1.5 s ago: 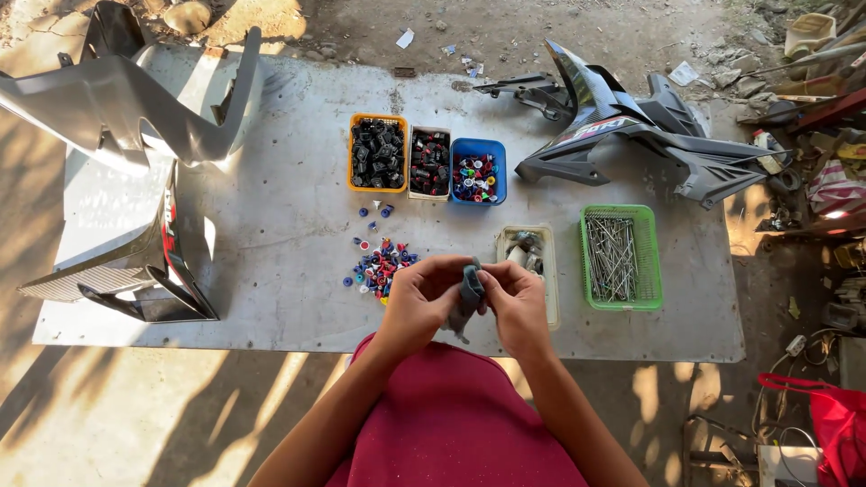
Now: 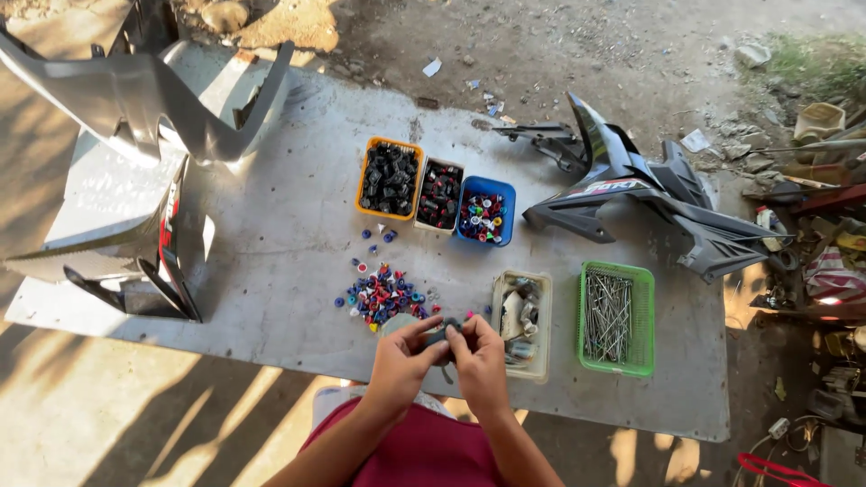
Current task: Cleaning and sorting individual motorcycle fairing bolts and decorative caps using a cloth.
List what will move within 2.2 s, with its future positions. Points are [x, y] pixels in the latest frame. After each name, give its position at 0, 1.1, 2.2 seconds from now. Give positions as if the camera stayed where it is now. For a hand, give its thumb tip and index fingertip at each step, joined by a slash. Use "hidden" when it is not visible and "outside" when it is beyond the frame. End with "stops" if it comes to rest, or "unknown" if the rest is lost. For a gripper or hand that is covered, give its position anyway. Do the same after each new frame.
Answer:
grey-blue cloth: [430, 338] [431, 319] [445, 310]
small blue decorative cap: [451, 323] [443, 227] hidden
small pink decorative cap: [470, 315] [470, 315] [441, 312]
left hand: [443, 347]/[444, 319] [441, 229]/[440, 225] [442, 323]/[447, 313]
right hand: [450, 332]/[459, 346] [457, 338]/[459, 334] [453, 326]/[464, 309]

